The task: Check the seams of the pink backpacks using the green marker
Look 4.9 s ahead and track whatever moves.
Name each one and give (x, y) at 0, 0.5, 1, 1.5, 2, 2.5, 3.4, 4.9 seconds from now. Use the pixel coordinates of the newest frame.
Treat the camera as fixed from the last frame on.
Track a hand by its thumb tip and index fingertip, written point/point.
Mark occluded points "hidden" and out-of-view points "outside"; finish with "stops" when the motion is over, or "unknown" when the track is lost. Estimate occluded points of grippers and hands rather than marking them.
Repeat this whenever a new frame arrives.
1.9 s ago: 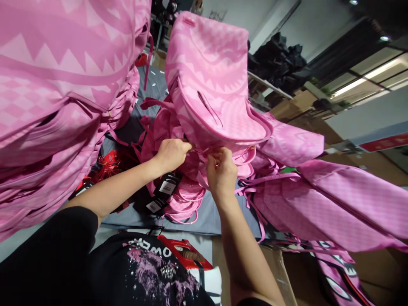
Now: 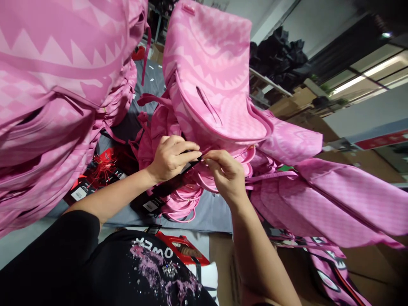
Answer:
black hang tag with barcode: (186, 168) (184, 171) (179, 176) (171, 169) (180, 174) (176, 170) (167, 162) (158, 168)
left hand: (196, 157)/(202, 155) (199, 160)/(200, 159) (192, 160)/(194, 159) (191, 158)/(192, 158) (191, 160)/(194, 160) (194, 162)/(197, 161) (194, 158)/(195, 154) unknown
right hand: (208, 158)/(203, 161) (206, 158)/(202, 161) (200, 161)/(196, 164) (199, 156)/(195, 159) (203, 160)/(204, 160) (204, 162)/(207, 161) (205, 157)/(205, 158) (239, 233)/(239, 232)

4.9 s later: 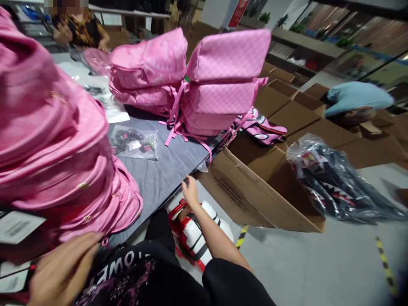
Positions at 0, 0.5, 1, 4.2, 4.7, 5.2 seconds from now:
clear plastic bag of small labels: (134, 142) (134, 142) (149, 142) (143, 132) stops
pink backpack: hidden hidden hidden (183, 186) (177, 177) (179, 176)

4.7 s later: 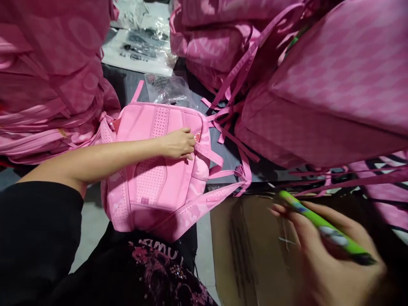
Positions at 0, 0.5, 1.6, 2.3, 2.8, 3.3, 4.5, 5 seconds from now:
pink backpack: (156, 168) (159, 168) (162, 166) (161, 162) (160, 164) (167, 200) (173, 197) (172, 192)
green marker: hidden (202, 178) (210, 175) (207, 172) (203, 171) (221, 207) (187, 185) (179, 145)
left hand: (192, 161)/(185, 156) (189, 147)/(181, 139) (183, 161)/(179, 161) (184, 158)/(179, 161) (181, 161)/(179, 157) (180, 187)/(168, 173) (169, 154)/(187, 137) (168, 154)/(180, 127)

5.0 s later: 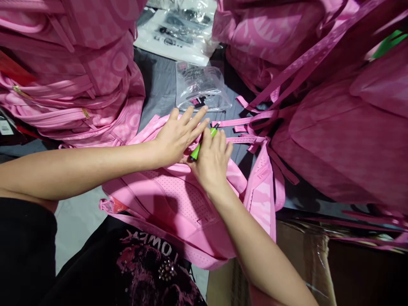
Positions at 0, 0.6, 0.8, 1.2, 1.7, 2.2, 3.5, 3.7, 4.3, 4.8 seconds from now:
pink backpack: (185, 196) (183, 193) (184, 192) (183, 189) (185, 188) (181, 188) (177, 202) (178, 199) (187, 187) (185, 190)
green marker: (203, 144) (202, 145) (205, 148) (200, 161) (202, 162) (194, 161) (191, 168) (194, 170) (203, 164) (201, 164)
left hand: (187, 152)/(209, 123) (182, 145)/(203, 120) (185, 142)/(202, 120) (183, 139)/(201, 121) (184, 138)/(202, 122) (183, 138)/(201, 121) (179, 142)/(197, 124) (179, 140)/(197, 124) (182, 137)/(197, 123) (181, 136)/(198, 122)
right hand: (191, 153)/(205, 130) (191, 152)/(202, 128) (196, 151)/(207, 130) (194, 165)/(192, 157) (192, 163)/(183, 159) (190, 164)/(181, 159) (184, 169)/(181, 164) (189, 170)/(183, 164) (195, 164)/(184, 159) (193, 165)/(182, 159)

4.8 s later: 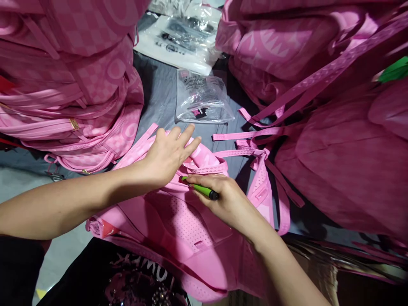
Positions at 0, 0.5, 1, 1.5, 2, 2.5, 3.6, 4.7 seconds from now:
pink backpack: (182, 216) (177, 218) (160, 239) (157, 236) (152, 234) (149, 230) (146, 229) (149, 224)
green marker: (201, 188) (189, 188) (141, 209) (135, 205) (134, 202) (132, 198) (131, 196) (132, 195)
left hand: (179, 153)/(198, 138) (173, 162)/(198, 139) (107, 193)/(128, 151) (115, 190)/(133, 146) (110, 183)/(133, 148) (113, 179)/(134, 147) (112, 178)/(134, 147) (111, 175)/(133, 147)
right hand: (191, 188)/(179, 180) (183, 190)/(176, 181) (133, 216)/(129, 209) (127, 209)/(123, 202) (127, 205)/(122, 195) (121, 200)/(117, 192) (119, 195)/(116, 190) (119, 196)/(113, 189)

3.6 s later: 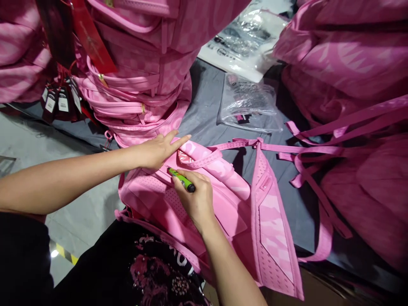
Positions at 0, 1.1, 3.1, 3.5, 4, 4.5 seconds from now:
pink backpack: (188, 212) (192, 208) (186, 190) (181, 204) (183, 218) (182, 215)
green marker: (182, 179) (184, 178) hidden (308, 146) (200, 179) (185, 180)
small black and pink label: hidden hidden hidden (282, 143) (184, 169) (174, 176)
left hand: (161, 160)/(188, 136) (160, 158)/(188, 136) (154, 159)/(184, 141) (161, 159)/(188, 137) (163, 164)/(173, 134) (155, 177)/(155, 149)

